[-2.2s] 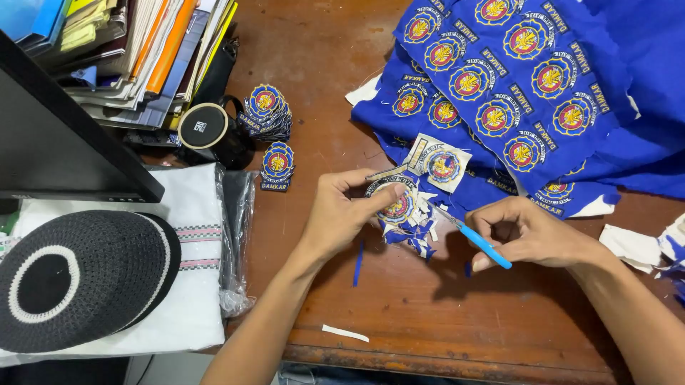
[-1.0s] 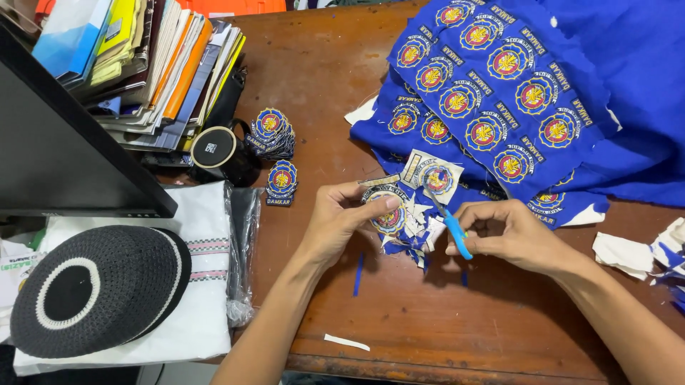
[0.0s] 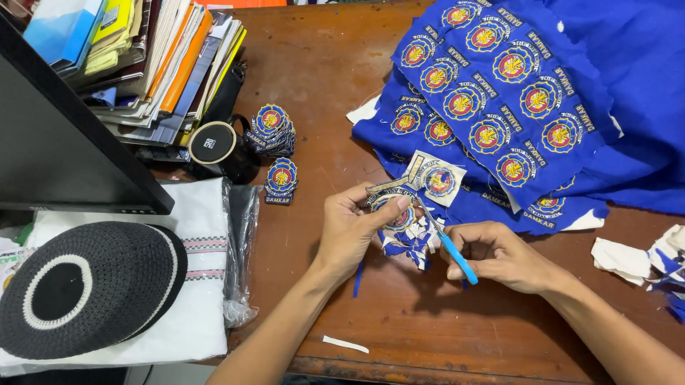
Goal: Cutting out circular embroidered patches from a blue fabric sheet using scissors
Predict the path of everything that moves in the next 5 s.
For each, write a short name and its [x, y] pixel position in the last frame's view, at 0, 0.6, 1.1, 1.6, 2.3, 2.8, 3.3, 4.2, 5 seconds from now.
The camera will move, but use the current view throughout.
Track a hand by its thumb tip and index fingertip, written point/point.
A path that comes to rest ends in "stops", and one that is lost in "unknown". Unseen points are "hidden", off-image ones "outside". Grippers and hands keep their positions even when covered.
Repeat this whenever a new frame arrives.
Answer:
blue-handled scissors: [446, 244] [448, 239] [447, 233] [448, 239] [454, 218] [454, 212] [451, 228] [451, 235] [450, 236]
right hand: [442, 274]/[453, 273] [439, 265]/[456, 268] [444, 262]/[461, 265] [446, 272]/[464, 271] [446, 246]/[466, 254] [447, 238]/[464, 244] [444, 267]/[469, 267] stops

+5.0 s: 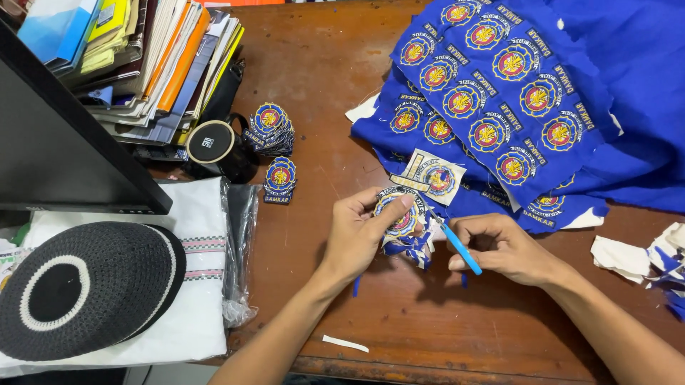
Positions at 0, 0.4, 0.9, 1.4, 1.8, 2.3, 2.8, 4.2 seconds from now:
blue-handled scissors: [449, 235] [449, 236] [481, 202] [466, 213] [467, 246] [470, 250] [476, 260] [476, 260]
trimmed round embroidered patch: [399, 213] [400, 213] [393, 197] [393, 204] [395, 206] [410, 213] [435, 208] [426, 225]
left hand: [417, 199]/[413, 200] [420, 199]/[416, 199] [405, 208]/[413, 209] [374, 215]/[383, 233] [381, 209]/[379, 233] [400, 210]/[399, 234] [387, 191]/[400, 170] [398, 178]/[413, 209]
right hand: [441, 268]/[467, 270] [444, 266]/[466, 268] [473, 227]/[484, 237] [478, 237]/[495, 229] [497, 260]/[515, 253] [463, 269]/[464, 250] [447, 239]/[447, 235] [444, 235]/[444, 235]

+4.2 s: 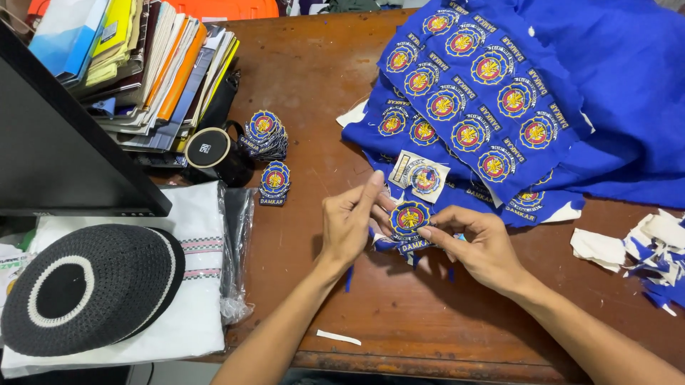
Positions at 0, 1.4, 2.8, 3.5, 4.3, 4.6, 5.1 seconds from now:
trimmed round embroidered patch: [410, 221] [413, 216] [282, 175] [274, 176] [275, 184] stops
left hand: [381, 177]/[397, 206] [403, 199]/[406, 195] [256, 174]/[254, 146] [237, 156]/[240, 162] [245, 152]/[245, 160] [319, 171]/[316, 173] [406, 182]/[391, 170]
right hand: [428, 230]/[427, 231] outside [294, 188]/[296, 168] [277, 179]/[285, 174] [293, 188]/[302, 177] [423, 158]/[431, 152] [471, 269]/[470, 254]

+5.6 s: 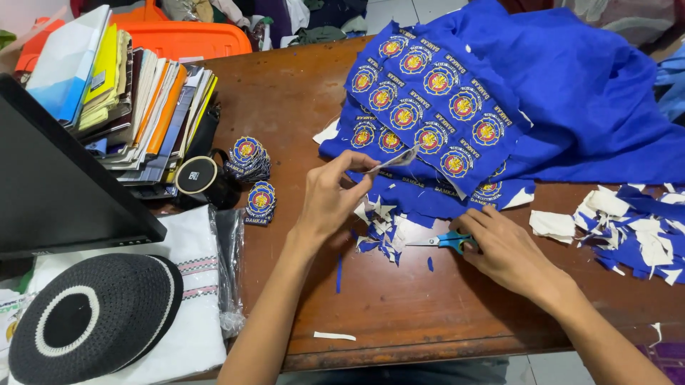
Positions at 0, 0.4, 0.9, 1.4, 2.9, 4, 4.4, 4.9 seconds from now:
blue-handled scissors: [447, 241] [462, 232] hidden hidden [442, 234] [410, 200] [318, 192] [284, 168]
untrimmed square embroidered patch: [392, 163] [375, 195] [378, 207] [341, 178] [282, 167] [278, 193] [294, 209] [286, 202]
small pile of blue and white trimmings: [383, 232] [383, 232] [383, 232] [383, 232] [382, 256] [385, 286] stops
left hand: [373, 175]/[377, 168] [349, 191]/[356, 186] [362, 204]/[361, 199] [323, 178]/[315, 178] [260, 161]/[255, 168] [262, 167]/[273, 174] [314, 172]/[315, 173] [282, 161]/[284, 161]
right hand: [466, 250]/[464, 236] [488, 246]/[475, 228] [399, 243]/[401, 187] [417, 210]/[400, 213] [365, 287]/[362, 245] [417, 208]/[412, 200] [324, 193]/[329, 171] [316, 223]/[320, 186]

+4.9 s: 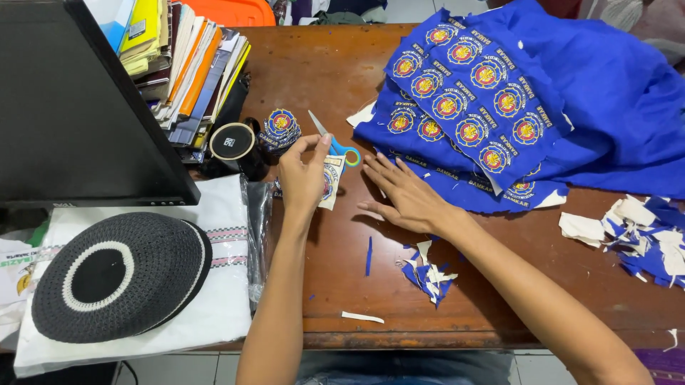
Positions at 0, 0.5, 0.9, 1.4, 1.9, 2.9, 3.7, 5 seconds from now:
blue-handled scissors: [335, 145] [343, 148] [344, 149] [342, 150] [348, 152] [336, 142] [340, 144] [292, 137]
untrimmed square embroidered patch: [329, 182] [335, 183] [333, 183] [333, 184] [338, 189] [329, 181] [332, 182] [290, 184]
small pile of blue and white trimmings: [427, 273] [427, 273] [427, 273] [427, 273] [427, 273] [427, 273] [430, 248] [473, 268]
left hand: [330, 138]/[328, 139] [335, 141]/[335, 143] [337, 142]/[336, 144] [337, 142]/[334, 145] [342, 146]/[340, 148] [330, 135]/[330, 138] [331, 136]/[332, 140] [277, 129]/[285, 130]
right hand: [358, 206]/[362, 169] [413, 227]/[413, 199] [402, 246]/[404, 210] [400, 223]/[406, 179] [400, 224]/[399, 185] [388, 237]/[395, 217] [375, 320]/[368, 263] [338, 312]/[341, 243]

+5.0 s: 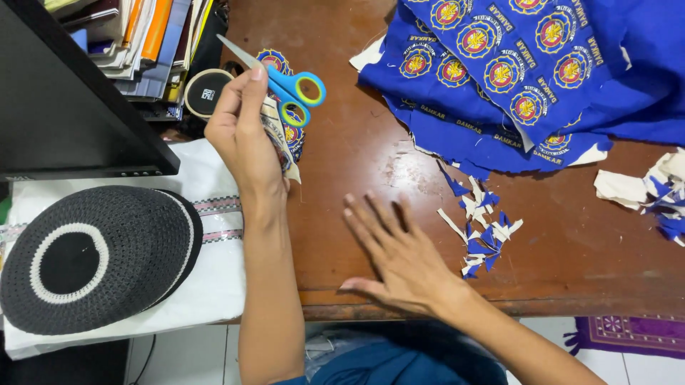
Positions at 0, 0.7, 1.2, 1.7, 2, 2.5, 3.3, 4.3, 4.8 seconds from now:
blue-handled scissors: [278, 82] [316, 91] [322, 91] [327, 96] [330, 98] [336, 98] [335, 101] [337, 100] [366, 111]
untrimmed square embroidered patch: [280, 144] [307, 141] [313, 142] [315, 146] [318, 146] [322, 146] [323, 147] [322, 146] [348, 155]
small pile of blue and white trimmings: [482, 227] [482, 227] [504, 231] [540, 224] [529, 240] [560, 233] [560, 233] outside [684, 219]
thin white fabric strip: [452, 225] [452, 225] [477, 228] [512, 217] [513, 234] hidden hidden hidden hidden
large pile of blue and white fabric scraps: [667, 195] [667, 195] [667, 195] [667, 195] [667, 195] [667, 195] [667, 195] outside outside
folded white fabric scrap: [621, 189] [621, 189] [621, 189] [621, 189] [621, 189] [621, 189] [621, 189] outside [682, 186]
left hand: [258, 71]/[269, 73] [304, 75]/[306, 76] [312, 75]/[315, 79] [317, 79]/[319, 82] [320, 80]/[320, 82] [324, 86]/[328, 87] [325, 88]/[328, 88] [328, 87]/[329, 86] [357, 95]/[359, 96]
right hand: [343, 285]/[344, 210] [350, 239]/[367, 170] [447, 243]/[490, 191] [412, 241]/[431, 180] [476, 240]/[509, 183] [448, 309]/[454, 229] [474, 262]/[489, 195] outside outside

